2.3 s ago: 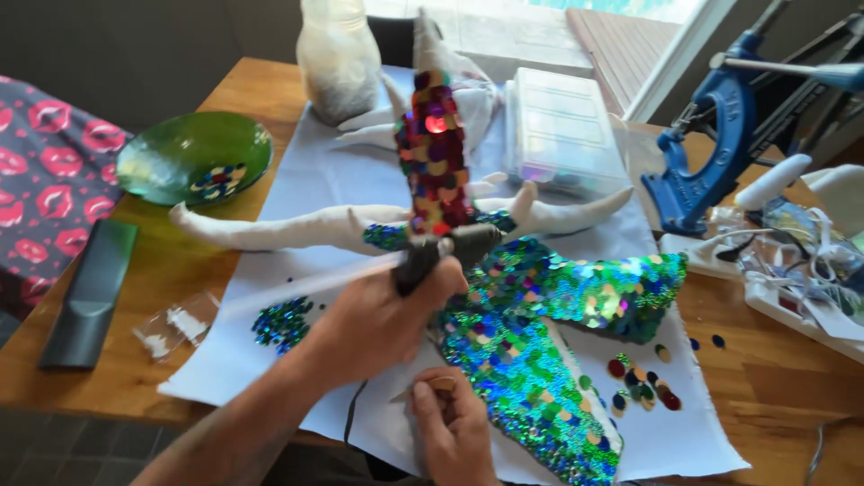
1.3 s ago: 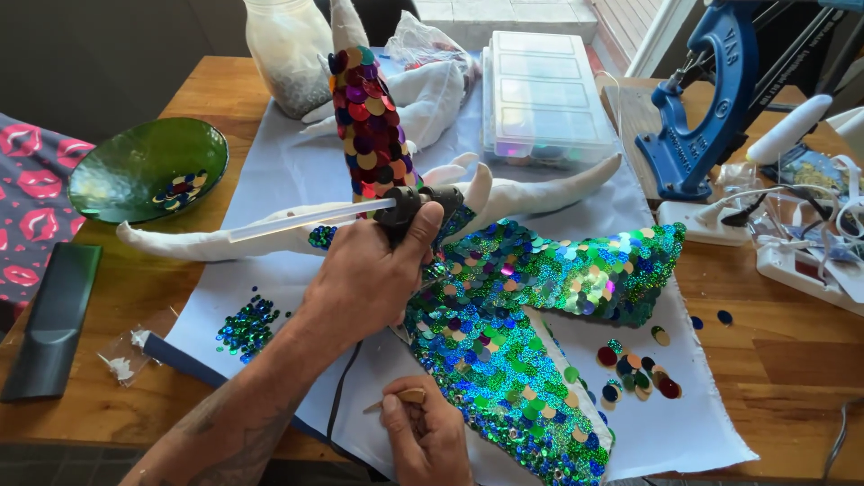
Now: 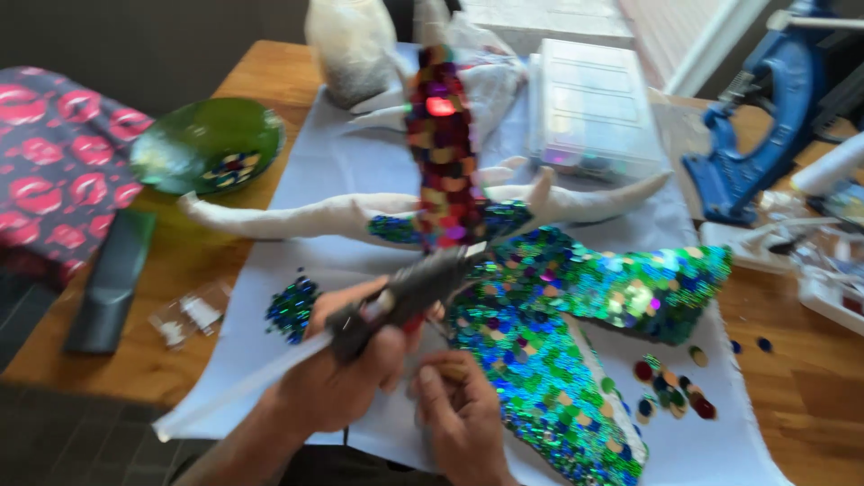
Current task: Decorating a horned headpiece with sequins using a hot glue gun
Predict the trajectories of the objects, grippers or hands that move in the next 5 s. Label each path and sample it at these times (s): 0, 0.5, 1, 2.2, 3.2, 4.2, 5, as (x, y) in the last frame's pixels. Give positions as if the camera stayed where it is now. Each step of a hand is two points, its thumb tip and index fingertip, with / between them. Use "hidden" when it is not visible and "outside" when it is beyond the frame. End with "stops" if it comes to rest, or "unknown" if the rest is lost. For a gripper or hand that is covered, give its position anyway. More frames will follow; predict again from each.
black hot glue gun: (402, 297) (228, 381) (233, 378) (252, 374) (255, 372) (205, 384) (210, 379)
wooden sequin picker tool: (435, 370) (363, 303) (356, 299) (562, 258) (559, 222) (313, 328) (337, 333)
left hand: (398, 327)/(419, 332) (204, 413)/(286, 371) (217, 407)/(292, 370) (232, 402)/(302, 367) (238, 397)/(304, 364) (187, 415)/(262, 364) (195, 407)/(269, 358)
right hand: (425, 371)/(424, 363) (348, 306)/(346, 306) (348, 301)/(348, 294) (553, 260)/(550, 251) (546, 221)/(550, 209) (301, 332)/(298, 330) (327, 338)/(322, 333)

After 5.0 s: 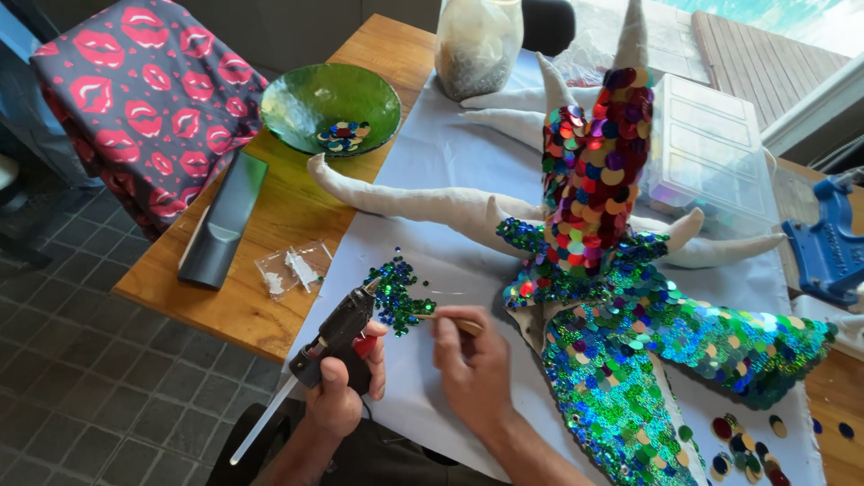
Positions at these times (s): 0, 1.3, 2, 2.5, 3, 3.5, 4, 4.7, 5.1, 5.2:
black hot glue gun: (337, 339) (467, 362) (444, 336) (572, 298) (649, 258) (652, 257) (651, 259) (624, 271) (613, 270) (612, 270)
wooden sequin picker tool: (452, 321) (500, 392) (514, 389) (565, 403) (586, 418) (591, 420) (593, 422) (727, 293) (707, 286) (707, 284)
small blue sequin: hidden hidden (483, 367) (540, 365) hidden hidden hidden hidden hidden hidden
left hand: (332, 364)/(384, 330) (479, 378)/(440, 387) (449, 359)/(466, 358) (586, 320)/(578, 335) (673, 272)/(649, 304) (670, 273)/(630, 309) (674, 276)/(634, 302) (635, 289)/(626, 307) (618, 287)/(614, 307) (618, 288)/(614, 308)
right hand: (443, 324)/(437, 318) (496, 409)/(493, 391) (513, 396)/(505, 387) (563, 412)/(562, 399) (583, 421)/(583, 410) (585, 423)/(585, 410) (587, 425)/(587, 412) (721, 302)/(720, 284) (707, 289)/(704, 273) (709, 287)/(707, 271)

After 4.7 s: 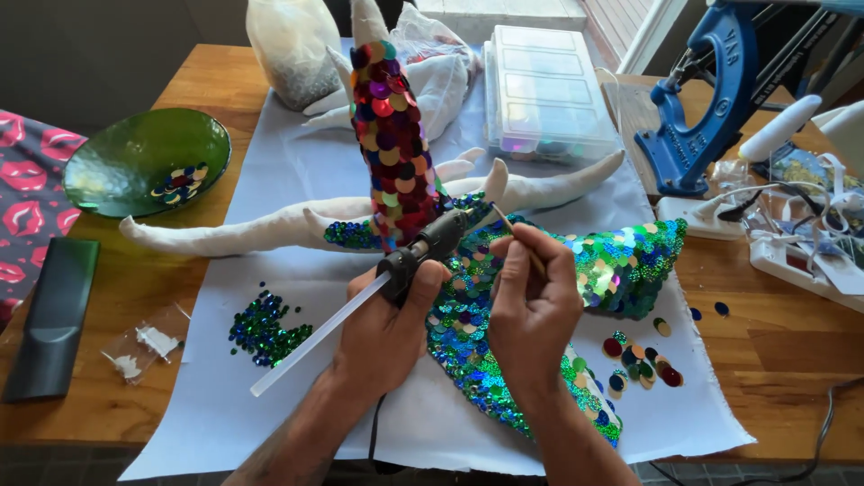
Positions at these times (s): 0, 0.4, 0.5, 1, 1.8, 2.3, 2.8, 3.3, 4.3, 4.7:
black hot glue gun: (424, 248) (420, 250) (419, 250) (411, 258) (397, 267) (348, 294) (231, 396) (196, 397) (235, 402) (272, 401)
wooden sequin picker tool: (520, 239) (509, 236) (508, 235) (503, 231) (510, 229) (497, 292) (401, 366) (307, 317) (351, 328) (401, 373)
small green sequin: hidden hidden hidden hidden hidden hidden hidden hidden (309, 323) (366, 375)
left hand: (430, 266)/(444, 281) (422, 267)/(438, 283) (422, 268)/(439, 284) (422, 276)/(433, 287) (403, 287)/(424, 295) (356, 315)/(389, 314) (230, 416)/(283, 382) (192, 415)/(243, 390) (232, 428)/(277, 394) (274, 418)/(307, 398)
right hand: (516, 250)/(513, 232) (509, 239)/(505, 224) (509, 237)/(507, 221) (500, 242)/(501, 223) (512, 235)/(509, 224) (478, 280)/(470, 275) (374, 373)/(371, 372) (300, 320)/(296, 317) (352, 335)/(344, 326) (397, 376)/(391, 372)

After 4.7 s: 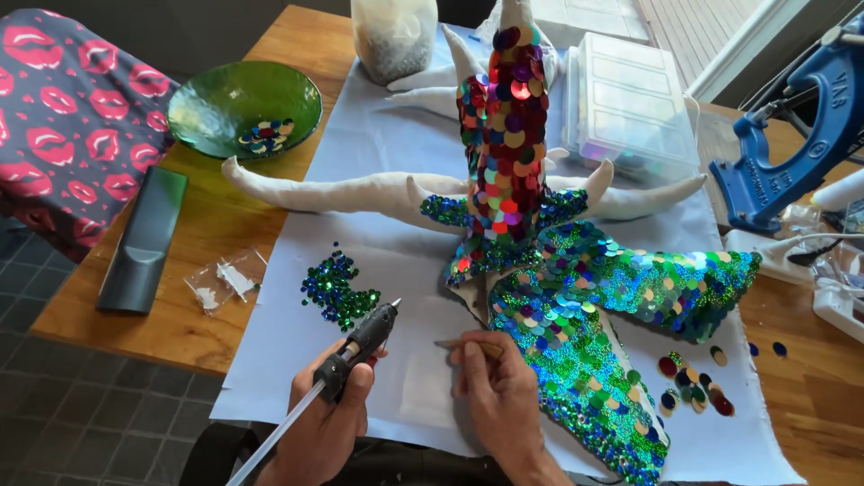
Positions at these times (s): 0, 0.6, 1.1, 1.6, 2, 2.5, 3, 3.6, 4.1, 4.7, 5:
black hot glue gun: (356, 348) (353, 349) (351, 347) (369, 346) (369, 344) (499, 323) (566, 234) (571, 231) (580, 232) (569, 238) (562, 242)
wooden sequin picker tool: (471, 347) (468, 357) (476, 345) (469, 346) (472, 356) (633, 325) (656, 240) (647, 235) (645, 233) (623, 235) (619, 236)
small green sequin: (437, 343) (435, 349) (438, 342) (440, 339) (441, 339) (609, 297) (628, 203) (621, 198) (620, 196) hidden hidden
left hand: (364, 364)/(384, 354) (360, 363)/(380, 355) (359, 359)/(380, 355) (378, 359)/(392, 358) (379, 355)/(393, 355) (516, 336)/(495, 348) (583, 243)/(582, 275) (592, 240)/(574, 275) (605, 240)/(575, 279) (592, 248)/(575, 275) (583, 259)/(578, 275)
right hand: (468, 349)/(461, 344) (463, 362)/(455, 352) (475, 344)/(466, 341) (468, 357)/(462, 342) (471, 360)/(465, 345) (609, 314)/(609, 306) (649, 245)/(656, 231) (637, 238)/(643, 226) (638, 236)/(642, 223) (616, 244)/(619, 232) (604, 247)/(618, 234)

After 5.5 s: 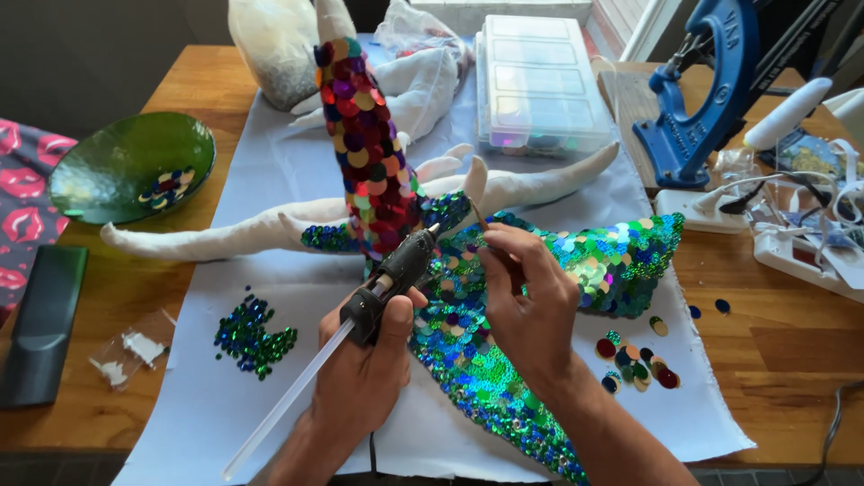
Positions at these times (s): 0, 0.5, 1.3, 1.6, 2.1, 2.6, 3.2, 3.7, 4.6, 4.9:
black hot glue gun: (389, 282) (341, 333) (219, 402) (129, 427) (149, 402) (155, 402) (248, 415) (474, 293) (484, 264) (485, 263)
wooden sequin picker tool: (489, 235) (479, 230) (430, 362) (347, 365) (254, 344) (240, 358) (399, 349) (546, 265) (549, 251) (547, 251)
left hand: (404, 300)/(422, 304) (349, 354)/(378, 347) (223, 419)/(271, 391) (133, 449)/(192, 401) (151, 417)/(203, 393) (155, 416)/(204, 391) (248, 449)/(274, 427) (477, 320)/(452, 297) (468, 282)/(456, 270) (460, 279)/(454, 270)
right hand: (480, 246)/(485, 235) (472, 245)/(476, 231) (403, 361)/(398, 356) (320, 363)/(318, 368) (233, 357)/(231, 354) (221, 368)/(220, 363) (380, 344)/(378, 342) (529, 260)/(533, 257) (532, 247)/(535, 244) (532, 247)/(534, 243)

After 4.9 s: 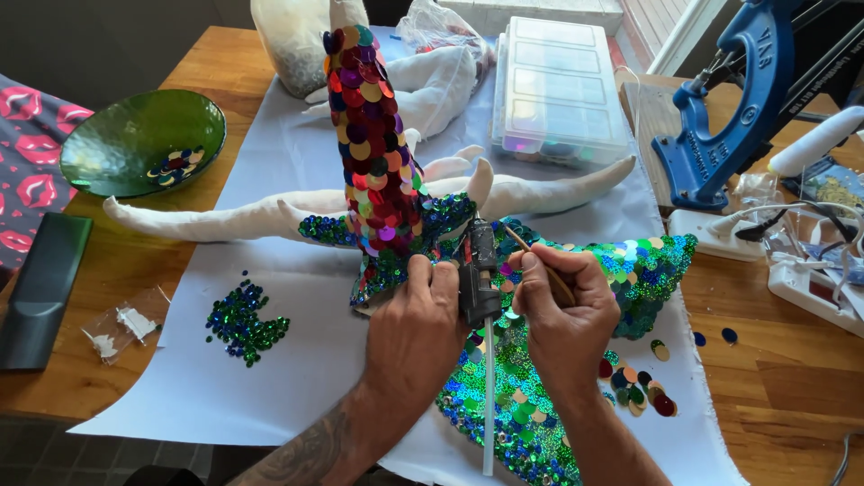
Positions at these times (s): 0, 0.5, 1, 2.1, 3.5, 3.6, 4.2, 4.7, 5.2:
black hot glue gun: (479, 273) (476, 272) (471, 278) (387, 397) (140, 409) (138, 412) (144, 413) (366, 406) (487, 289)
wooden sequin picker tool: (543, 266) (543, 263) (523, 251) (516, 295) (268, 363) (265, 363) (289, 350) (471, 327) (559, 270)
left hand: (452, 287)/(447, 276) (451, 282)/(445, 277) (448, 295)/(445, 277) (409, 420)/(387, 389) (133, 428)/(192, 400) (133, 429)/(192, 401) (143, 427)/(197, 400) (390, 434)/(362, 388) (457, 287)/(452, 290)
right hand: (528, 261)/(530, 256) (526, 257)/(531, 253) (508, 248)/(511, 238) (497, 287)/(502, 281) (250, 367)/(250, 366) (247, 368)/(247, 365) (270, 353)/(266, 353) (462, 324)/(461, 316) (546, 260)/(544, 257)

